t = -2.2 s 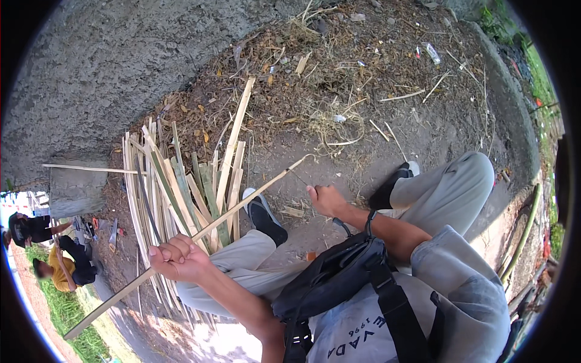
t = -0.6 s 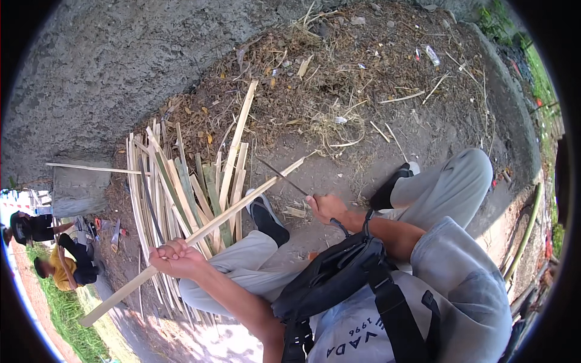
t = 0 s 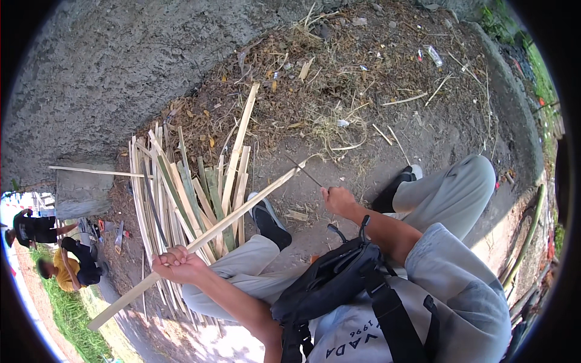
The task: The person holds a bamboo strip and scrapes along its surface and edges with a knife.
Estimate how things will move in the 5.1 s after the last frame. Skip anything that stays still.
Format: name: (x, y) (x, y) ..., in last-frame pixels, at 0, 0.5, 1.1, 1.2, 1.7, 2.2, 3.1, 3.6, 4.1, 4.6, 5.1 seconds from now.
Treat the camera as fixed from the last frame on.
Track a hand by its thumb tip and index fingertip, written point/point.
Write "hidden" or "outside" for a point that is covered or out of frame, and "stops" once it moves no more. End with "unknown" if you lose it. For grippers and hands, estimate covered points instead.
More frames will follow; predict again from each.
long flat bamboo strip: (204, 239) (205, 237) (201, 240) (202, 239) (199, 240) (201, 238) (194, 249) (193, 277) (195, 295) (197, 287) (202, 305)
long knife with wooden handle: (311, 177) (315, 174) (310, 178) (303, 186) (298, 182) (318, 173) (267, 175) (270, 172) (317, 153) (318, 131) (310, 159)
left hand: (150, 253)/(164, 263) (151, 251)/(166, 259) (152, 251)/(168, 259) (152, 252)/(168, 261) (149, 253)/(163, 261) (150, 251)/(166, 261) (143, 271)/(162, 282) (142, 336)/(162, 339) (146, 353)/(168, 357) (144, 342)/(165, 347) outside
right hand: (323, 187)/(331, 196) (323, 186)/(330, 194) (321, 186)/(328, 193) (312, 189)/(319, 196) (318, 189)/(326, 198) (324, 185)/(331, 194) (291, 189)/(299, 196) (295, 185)/(302, 191) (326, 162)/(331, 175) (324, 151)/(327, 167) (309, 169)/(316, 179)

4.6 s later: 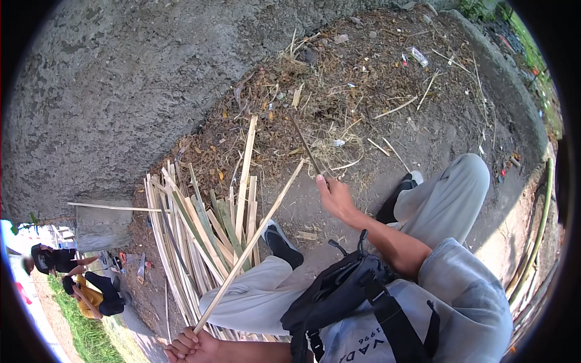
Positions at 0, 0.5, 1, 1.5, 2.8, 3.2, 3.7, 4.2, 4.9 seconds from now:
long flat bamboo strip: (213, 305) (218, 321) (212, 303) (224, 279) stops
long knife with wooden handle: (311, 158) (309, 184) (320, 177) (310, 201) (322, 192) (323, 196) (320, 201) (326, 196) (326, 195)
left hand: (165, 353)/(184, 357) outside (167, 332)/(188, 342) (182, 294)/(198, 305) (182, 290)/(198, 299) stops
right hand: (318, 176)/(325, 189) (309, 193)/(317, 201) (325, 178)/(331, 189) (325, 208)/(334, 213) (336, 203)/(344, 209) (336, 204)/(343, 210) (332, 209)/(340, 213) (337, 204)/(345, 210) (337, 204)/(345, 211)

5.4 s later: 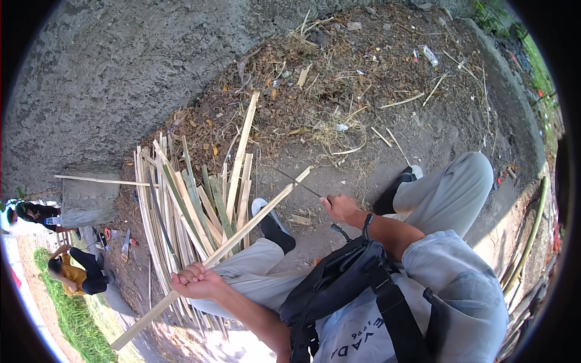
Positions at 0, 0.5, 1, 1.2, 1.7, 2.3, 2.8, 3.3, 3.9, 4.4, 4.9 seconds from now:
long flat bamboo strip: (213, 259) (216, 259) (217, 259) (219, 256) (221, 253) (224, 248) (199, 267) (209, 241) (222, 233) (226, 237) (212, 232)
long knife with wooden handle: (307, 188) (318, 188) (327, 180) (326, 180) (331, 181) (333, 182) (336, 176) (338, 152) (265, 208) (277, 199) (270, 200)
left hand: (170, 274)/(186, 283) (173, 274)/(189, 283) (173, 273)/(189, 283) (174, 271)/(192, 283) (174, 268)/(192, 279) (175, 265)/(196, 277) (144, 292)/(168, 302) (155, 257)/(177, 272) (174, 247)/(189, 259) (179, 253)/(196, 266) (158, 244)/(177, 255)
right hand: (328, 197)/(335, 203) (329, 196)/(336, 203) (336, 188)/(337, 206) (336, 189)/(342, 209) (341, 188)/(349, 205) (344, 185)/(354, 194) (342, 184)/(351, 191) (348, 160)/(344, 179) (287, 210)/(296, 217) (297, 204)/(305, 215) (294, 206)/(298, 213)

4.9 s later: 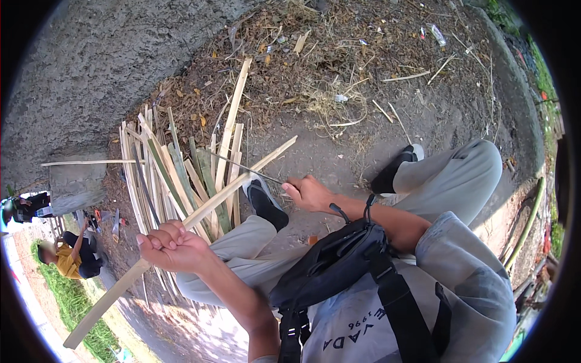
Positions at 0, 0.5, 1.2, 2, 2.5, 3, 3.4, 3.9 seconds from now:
long flat bamboo strip: (195, 217) (185, 225) (190, 228) (200, 223) (204, 233) (201, 228) stops
long knife with wooden handle: (259, 174) (292, 172) (287, 169) (278, 168) (256, 175) (272, 170) (264, 172) (270, 170)
left hand: (137, 236)/(158, 246) (132, 237)/(153, 248) (138, 245)/(158, 254) (150, 244)/(171, 257) (175, 266)/(181, 267) (170, 256)/(173, 256) (159, 241)/(168, 248) (160, 245)/(171, 249)
right hand: (285, 181)/(290, 188) (297, 214)/(314, 197) (299, 203)/(313, 195) (290, 170)/(297, 183) (283, 180)/(293, 188) (292, 179)/(303, 187) (290, 181)/(297, 188) (288, 182)/(297, 188)

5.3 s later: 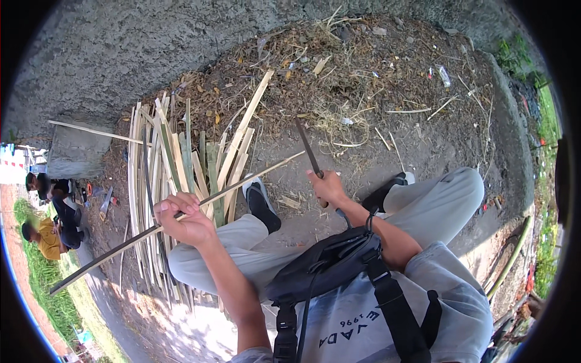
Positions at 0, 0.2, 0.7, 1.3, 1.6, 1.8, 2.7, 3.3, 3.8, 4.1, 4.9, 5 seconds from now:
long flat bamboo strip: (202, 202) (200, 201) (199, 199) (188, 197) (187, 197) (184, 198) (188, 196) (187, 196) (188, 197) (185, 200) (182, 200) (179, 202)
long knife with wooden handle: (311, 157) (312, 151) (327, 157) (339, 151) (336, 157) (338, 160) (337, 163) (334, 169) (356, 128) (354, 145) (530, 259) (536, 274)
left hand: (161, 201)/(177, 211) (161, 199)/(175, 209) (157, 193)/(171, 203) (146, 189)/(158, 197) (144, 190)/(156, 198) (143, 192)/(154, 199) (146, 187)/(158, 197) (146, 189)/(158, 201) (148, 188)/(158, 199) (148, 192)/(159, 201) (150, 187)/(160, 196) (149, 187)/(160, 196)
right hand: (309, 169)/(316, 181) (309, 168)/(316, 180) (320, 165)/(323, 176) (330, 162)/(334, 172) (330, 171)/(337, 181) (332, 171)/(338, 184) (332, 175)/(340, 184) (335, 183)/(338, 183) (345, 141)/(349, 150) (342, 154)/(345, 162) (452, 335)/(463, 312) (454, 336)/(465, 319)

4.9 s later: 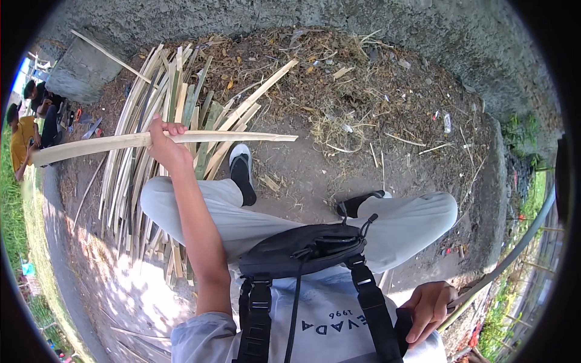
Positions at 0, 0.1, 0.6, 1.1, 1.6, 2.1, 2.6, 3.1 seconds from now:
long knife with wooden handle: (497, 270) (504, 281) (459, 307) (479, 268) (486, 353) (461, 348) (443, 362) (494, 329)
right hand: (415, 336)/(431, 309) (420, 333)/(433, 315) (451, 358)/(445, 358) (397, 334)/(414, 310) (458, 353)/(451, 353) (437, 344)/(426, 344) outside (468, 338)/(472, 323)

